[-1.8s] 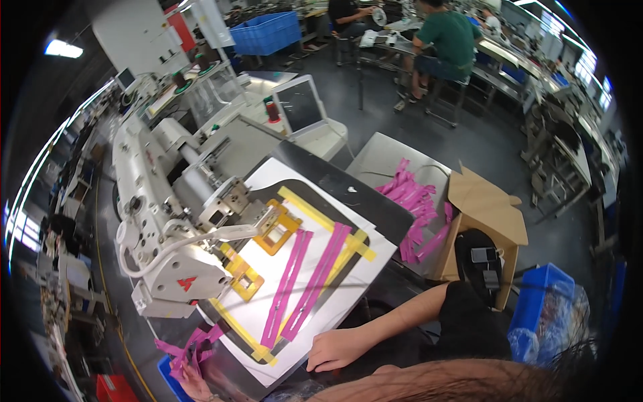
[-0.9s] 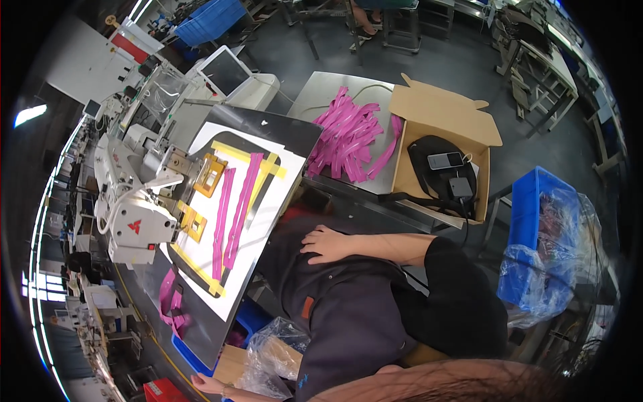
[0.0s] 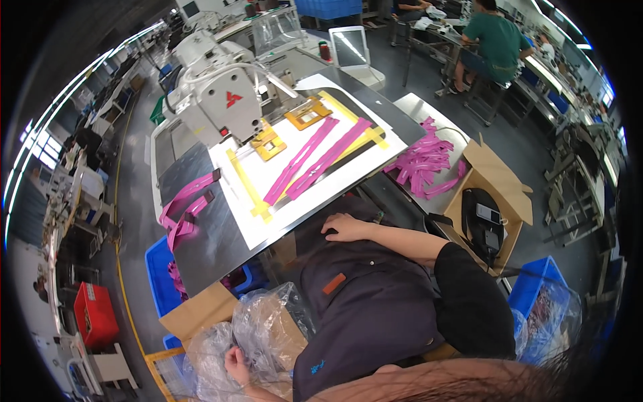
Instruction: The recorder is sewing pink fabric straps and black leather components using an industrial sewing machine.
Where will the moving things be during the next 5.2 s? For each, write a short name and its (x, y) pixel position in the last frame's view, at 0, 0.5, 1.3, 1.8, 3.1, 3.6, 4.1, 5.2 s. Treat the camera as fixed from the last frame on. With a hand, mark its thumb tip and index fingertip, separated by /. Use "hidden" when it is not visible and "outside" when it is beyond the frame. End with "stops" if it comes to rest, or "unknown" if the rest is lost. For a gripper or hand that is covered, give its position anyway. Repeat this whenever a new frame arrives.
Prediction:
bunch of dark leather pieces: hidden hidden hidden hidden (256, 397) outside (202, 279) (293, 167)
clear plastic bag: (244, 342) (242, 366) (251, 366) (255, 366) (249, 361) stops
pink zipper strip: (300, 161) (300, 161) (300, 161) (300, 161) (300, 161) (300, 161) (300, 161) (322, 123)
left hand: (236, 350)/(239, 350) (248, 357)/(230, 360) (254, 345)/(244, 351) (258, 344)/(248, 347) (247, 393)/(243, 396) outside (196, 284)/(189, 276) (295, 178)/(271, 169)
right hand: (328, 240)/(324, 233) (305, 229)/(303, 224) (422, 175)/(421, 175) (462, 173)/(460, 174) (434, 106)/(430, 103) (407, 86)/(401, 84) (373, 113)/(368, 111) (331, 164)/(319, 146)

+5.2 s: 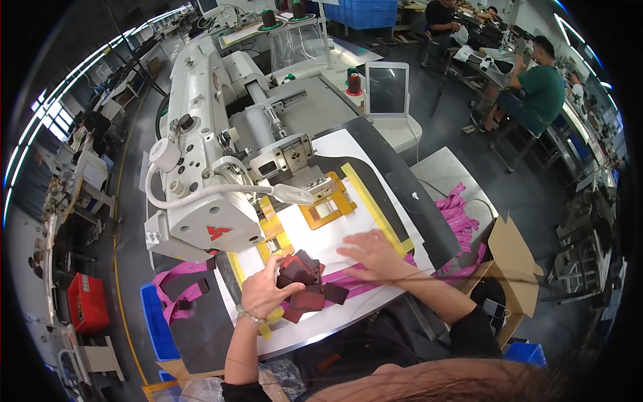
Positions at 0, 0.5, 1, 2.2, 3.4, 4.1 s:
bunch of dark leather pieces: (305, 283) (299, 295) stops
pink zipper strip: (350, 274) (321, 256) stops
left hand: (306, 287)/(280, 262) (320, 316)/(316, 293) (336, 338)/(347, 332) (286, 286)/(289, 284) (291, 280)/(289, 278) (287, 278)/(280, 284)
right hand: (349, 272)/(339, 252) (397, 213)/(395, 204) (469, 226)/(469, 221) (288, 272)/(295, 273) (297, 273)/(300, 269) (294, 279)/(289, 272)

